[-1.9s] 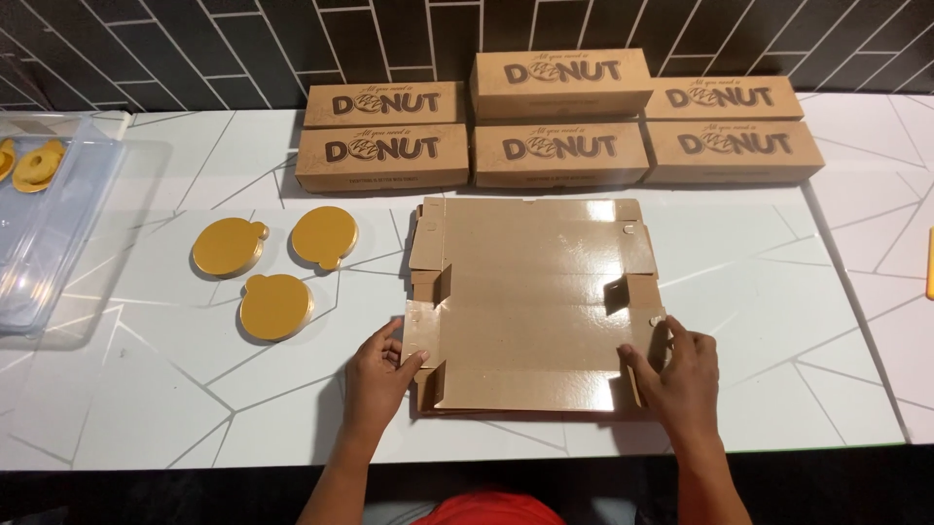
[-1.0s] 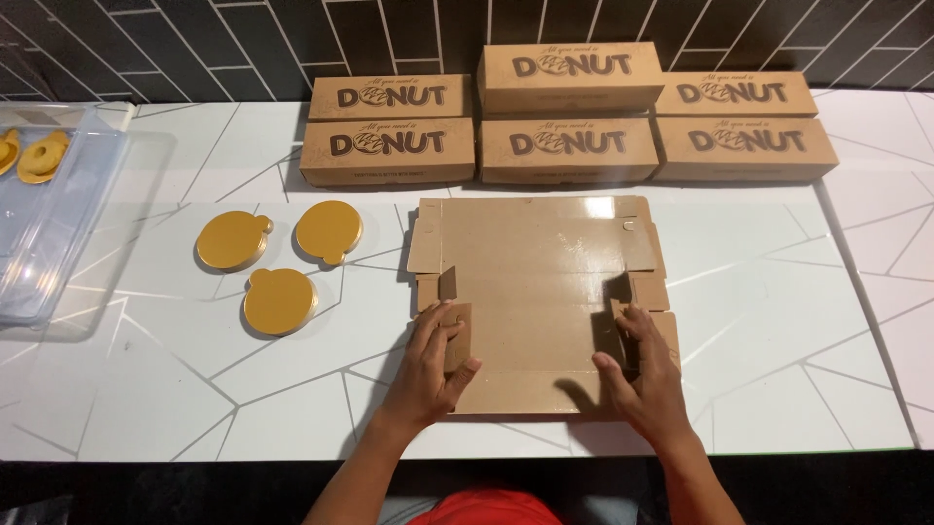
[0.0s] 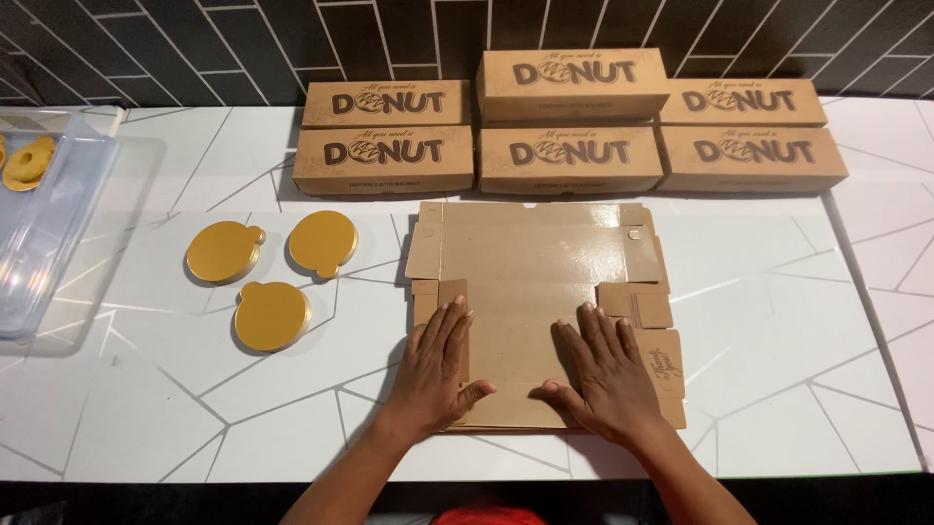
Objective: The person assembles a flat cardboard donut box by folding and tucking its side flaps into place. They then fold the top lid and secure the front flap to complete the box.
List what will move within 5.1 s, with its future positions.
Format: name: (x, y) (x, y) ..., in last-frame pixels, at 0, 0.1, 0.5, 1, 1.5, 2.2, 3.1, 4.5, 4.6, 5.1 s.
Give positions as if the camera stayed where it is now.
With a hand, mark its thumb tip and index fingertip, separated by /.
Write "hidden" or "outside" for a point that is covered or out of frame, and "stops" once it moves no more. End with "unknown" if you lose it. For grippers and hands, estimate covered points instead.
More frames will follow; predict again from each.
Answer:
left hand: (496, 388)/(470, 311) (497, 388)/(471, 311) (504, 386)/(473, 313) (477, 337)/(474, 306) (479, 337)/(470, 298) (503, 376)/(469, 316) (506, 382)/(470, 316) (470, 264)/(457, 242) (477, 270)/(460, 248) (485, 278)/(462, 248)
right hand: (549, 385)/(564, 322) (544, 388)/(559, 323) (540, 391)/(556, 321) (559, 357)/(592, 295) (543, 360)/(574, 300) (549, 367)/(577, 306) (551, 371)/(575, 309) (600, 259)/(610, 240) (584, 270)/(604, 243) (546, 294)/(590, 253)

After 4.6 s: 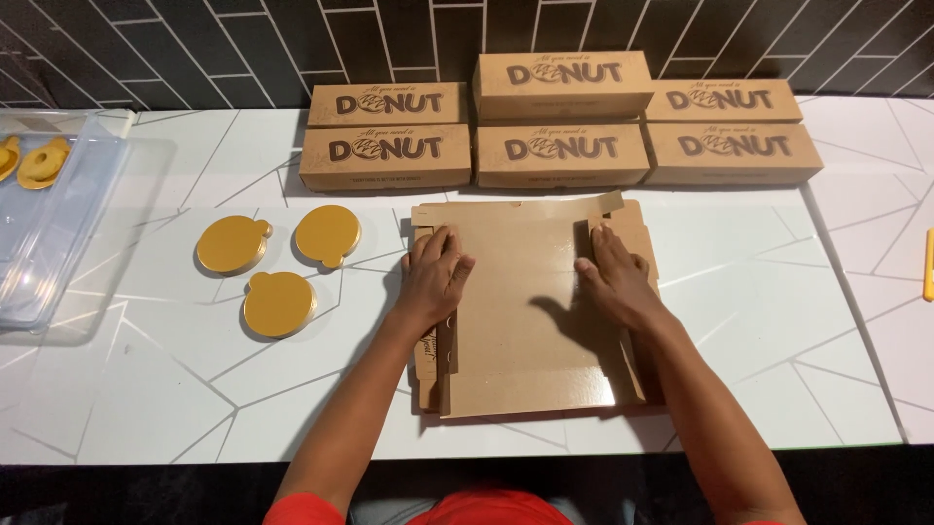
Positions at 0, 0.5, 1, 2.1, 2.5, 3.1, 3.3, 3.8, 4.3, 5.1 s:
left hand: (474, 257)/(458, 239) (481, 265)/(459, 239) (435, 235)/(438, 226) (454, 211)/(454, 206) (459, 226)/(459, 219) (427, 230)/(442, 210) (412, 317)/(453, 303) (405, 382)/(419, 385) (392, 393)/(422, 378) (384, 379)/(419, 379)
right hand: (575, 255)/(594, 232) (540, 279)/(581, 241) (610, 218)/(609, 219) (587, 221)/(599, 203) (574, 245)/(584, 239) (582, 235)/(598, 215) (632, 299)/(615, 265) (676, 392)/(637, 383) (668, 404)/(644, 381) (684, 409)/(644, 377)

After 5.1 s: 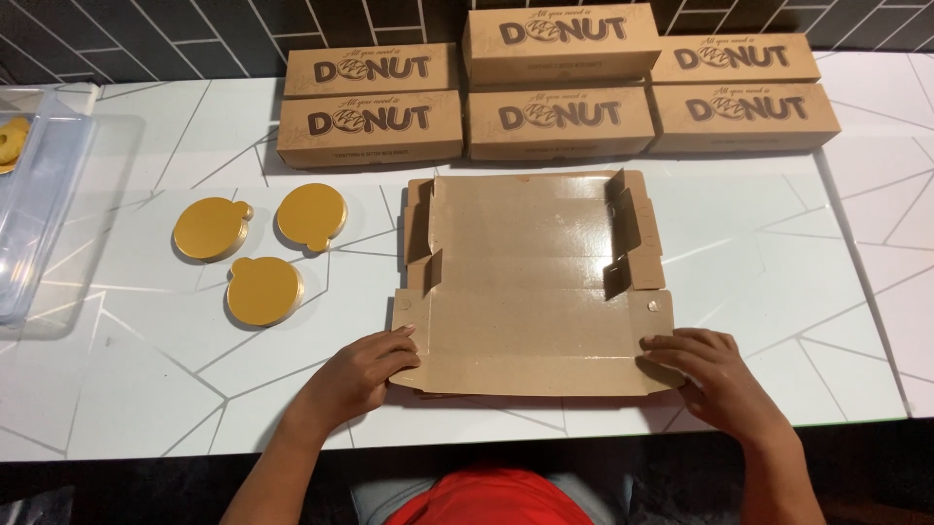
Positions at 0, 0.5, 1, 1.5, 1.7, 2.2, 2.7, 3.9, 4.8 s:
left hand: (379, 363)/(414, 362) (373, 369)/(417, 354) (423, 402)/(424, 361) (455, 379)/(428, 370) (449, 347)/(441, 328) (456, 357)/(479, 346) (486, 368)/(495, 336) (477, 355)/(474, 344) (465, 332)/(439, 276)
right hand: (688, 385)/(647, 354) (678, 373)/(649, 355) (663, 381)/(648, 341) (623, 377)/(619, 359) (619, 347)/(612, 332) (625, 342)/(601, 318) (545, 392)/(537, 339) (595, 330)/(593, 307) (577, 321)/(595, 280)

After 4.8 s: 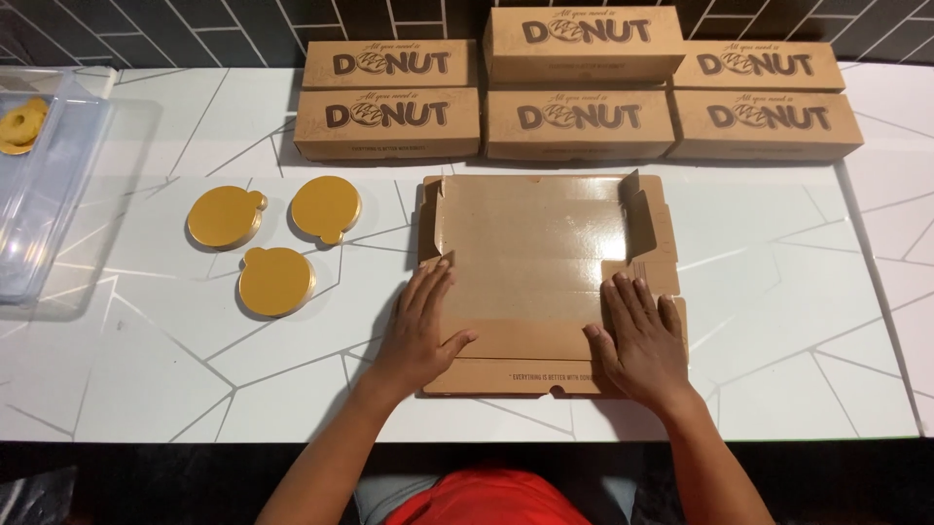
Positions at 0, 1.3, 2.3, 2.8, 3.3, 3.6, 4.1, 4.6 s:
left hand: (476, 334)/(452, 276) (468, 244)/(466, 234) (421, 378)/(434, 368) (397, 369)/(434, 367) (383, 361)/(422, 349) (388, 357)/(428, 361) (398, 348)/(420, 354) (398, 370)/(430, 361)
right hand: (589, 327)/(608, 286) (605, 268)/(620, 239) (674, 386)/(655, 377) (640, 379)/(610, 354) (529, 371)/(511, 365) (523, 368)/(513, 365) (622, 332)/(621, 303) (650, 285)/(681, 267)

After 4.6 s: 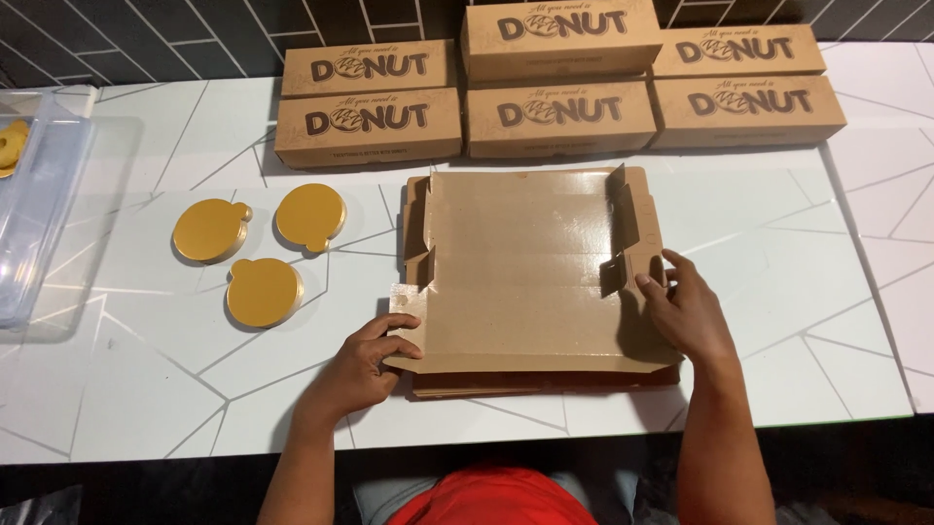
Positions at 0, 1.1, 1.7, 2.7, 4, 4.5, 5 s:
flat brown cardboard donut box: (524, 277) (503, 275) stops
left hand: (387, 373)/(418, 363) (360, 352)/(395, 355) (373, 339)/(418, 326) (367, 359)/(379, 316) (421, 369)/(420, 349) (416, 370)/(410, 327) (414, 369)/(404, 323)
right hand: (634, 276)/(666, 256) (549, 328)/(558, 287) (488, 362)/(473, 354) (479, 398)/(472, 357) (481, 380)/(474, 360) (473, 375)/(474, 351) (436, 379)/(431, 346)

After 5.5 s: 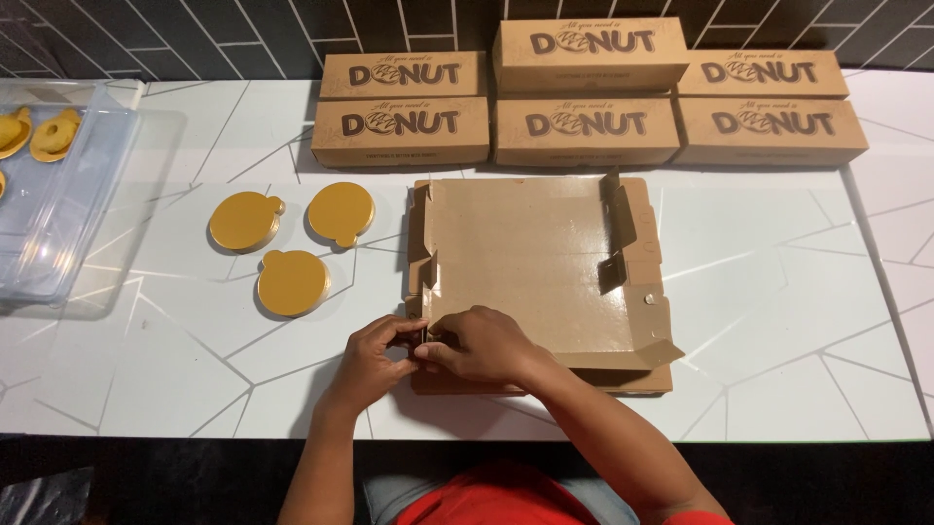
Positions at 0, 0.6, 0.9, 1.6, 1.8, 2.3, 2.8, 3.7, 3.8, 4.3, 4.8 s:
left hand: (434, 358)/(426, 320) (417, 338)/(412, 320) (419, 336)/(411, 317) (420, 339)/(413, 317) (419, 342)/(412, 319) (422, 338)/(415, 314) (436, 323)/(421, 311) (602, 389)/(578, 344) (632, 398)/(606, 351) (456, 307)/(442, 286) (433, 323)/(420, 289)
right hand: (420, 349)/(436, 339) (431, 335)/(433, 339) (438, 334)/(436, 340) (440, 332)/(437, 341) (438, 332)/(434, 341) (427, 333)/(430, 335) (445, 339)/(437, 335) (669, 310)/(666, 295) (668, 310)/(665, 295) (618, 290)/(616, 276) (444, 260)/(442, 252)

